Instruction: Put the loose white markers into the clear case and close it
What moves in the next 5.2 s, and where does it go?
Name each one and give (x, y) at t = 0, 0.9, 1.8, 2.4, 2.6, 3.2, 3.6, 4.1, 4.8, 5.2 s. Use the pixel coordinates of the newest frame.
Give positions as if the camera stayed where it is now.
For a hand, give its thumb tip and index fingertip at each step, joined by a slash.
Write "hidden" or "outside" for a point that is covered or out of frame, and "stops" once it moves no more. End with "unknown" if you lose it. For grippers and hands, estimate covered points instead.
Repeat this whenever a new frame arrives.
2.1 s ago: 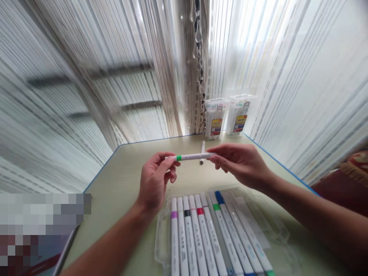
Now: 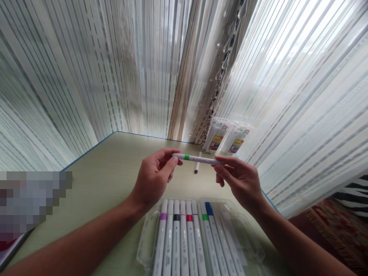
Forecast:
left hand: (181, 158)/(183, 153) (190, 166)/(187, 161) (191, 168)/(188, 165) (191, 168)/(187, 163) (190, 168)/(187, 163) (191, 166)/(187, 164) (188, 162)/(184, 164) (188, 164)/(185, 165) (182, 160)/(185, 160) (182, 161)/(185, 161)
right hand: (216, 167)/(215, 159) (215, 168)/(215, 161) (214, 173)/(215, 164) (214, 175)/(218, 163) (214, 175)/(218, 168) (215, 172)/(217, 165) (217, 177)/(216, 161) (218, 171)/(216, 167) (219, 167)/(219, 164) (218, 167)/(217, 163)

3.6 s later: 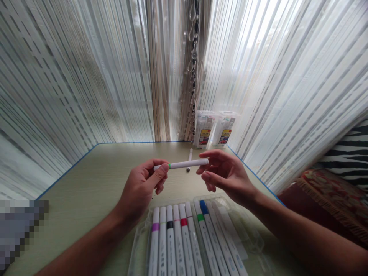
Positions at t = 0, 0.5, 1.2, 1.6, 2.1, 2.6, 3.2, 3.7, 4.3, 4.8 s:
left hand: (172, 165)/(169, 167) (172, 167)/(170, 169) (164, 165)/(169, 163) (165, 165)/(169, 165) (171, 166)/(168, 167) (165, 166)/(169, 163) (163, 164)/(167, 161) (167, 166)/(165, 159) stops
right hand: (203, 176)/(200, 158) (203, 169)/(202, 165) (205, 164)/(204, 161) (204, 164)/(203, 160) (202, 165)/(202, 161) (205, 160)/(201, 156) (202, 167)/(201, 158) stops

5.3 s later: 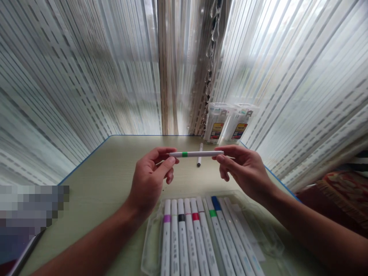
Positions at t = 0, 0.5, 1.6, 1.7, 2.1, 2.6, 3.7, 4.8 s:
white marker with green band: (197, 154) (197, 154) (196, 155) (196, 154) (195, 153) (196, 154) (196, 155) (195, 162)
left hand: (177, 159)/(177, 152) (176, 158)/(177, 152) (176, 157)/(178, 153) (176, 157)/(178, 152) (177, 154)/(178, 150) (176, 153)/(179, 152) (184, 159)/(181, 152) (186, 160)/(187, 157)
right hand: (218, 159)/(216, 150) (219, 157)/(216, 149) (218, 159)/(214, 149) (217, 159)/(214, 149) (217, 157)/(213, 149) (217, 155)/(212, 153) (212, 159)/(211, 156) (205, 174)/(206, 169)

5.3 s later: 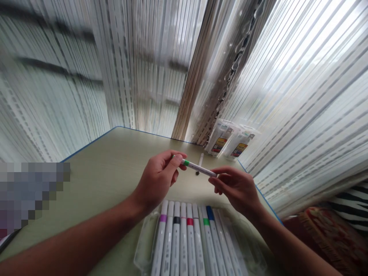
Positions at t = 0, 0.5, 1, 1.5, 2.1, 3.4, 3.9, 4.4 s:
white marker with green band: (195, 166) (192, 169) (196, 175) (200, 184) (203, 183) (206, 187) (260, 222) (262, 250)
left hand: (183, 155)/(186, 159) (180, 158)/(183, 161) (184, 159)/(182, 164) (186, 162)/(186, 168) (189, 163)/(185, 169) (203, 181)/(202, 177) (248, 197)/(235, 189) (246, 211)/(237, 199)
right hand: (209, 181)/(209, 175) (211, 184)/(211, 176) (217, 192)/(214, 183) (221, 203)/(220, 196) (223, 200)/(221, 194) (212, 208)/(211, 203) (277, 264)/(269, 242) outside

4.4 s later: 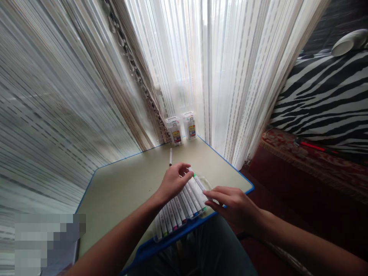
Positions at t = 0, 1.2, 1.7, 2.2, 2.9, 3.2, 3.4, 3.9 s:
left hand: (194, 172)/(192, 168) (193, 179)/(195, 179) (192, 176)/(194, 176) (193, 173)/(195, 174) (193, 172)/(194, 174) (194, 173)/(194, 175) (195, 175)/(195, 176) (183, 174)/(184, 171)
right hand: (208, 203)/(202, 196) (208, 212)/(203, 204) (208, 210)/(202, 201) (209, 211)/(204, 202) (208, 209)/(204, 200) (208, 209)/(203, 201) (208, 209)/(203, 201) (211, 204)/(204, 191)

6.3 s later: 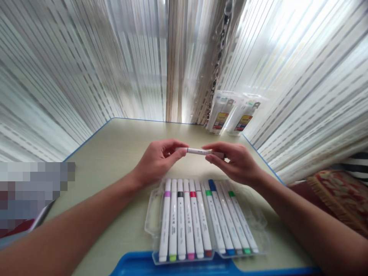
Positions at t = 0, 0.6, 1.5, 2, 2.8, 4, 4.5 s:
white marker with dark end: (199, 152) (198, 151) (194, 143) (197, 140) (195, 144) stops
left hand: (188, 152)/(189, 150) (191, 156)/(193, 153) (181, 145)/(184, 140) (174, 142)/(183, 137) (185, 147)/(183, 145) (188, 150)/(186, 146) (185, 145)/(185, 144)
right hand: (206, 156)/(202, 152) (209, 155)/(204, 150) (216, 146)/(212, 142) (221, 140)/(215, 139) (220, 144)/(215, 141) (217, 148)/(215, 140) (216, 149)/(213, 140)

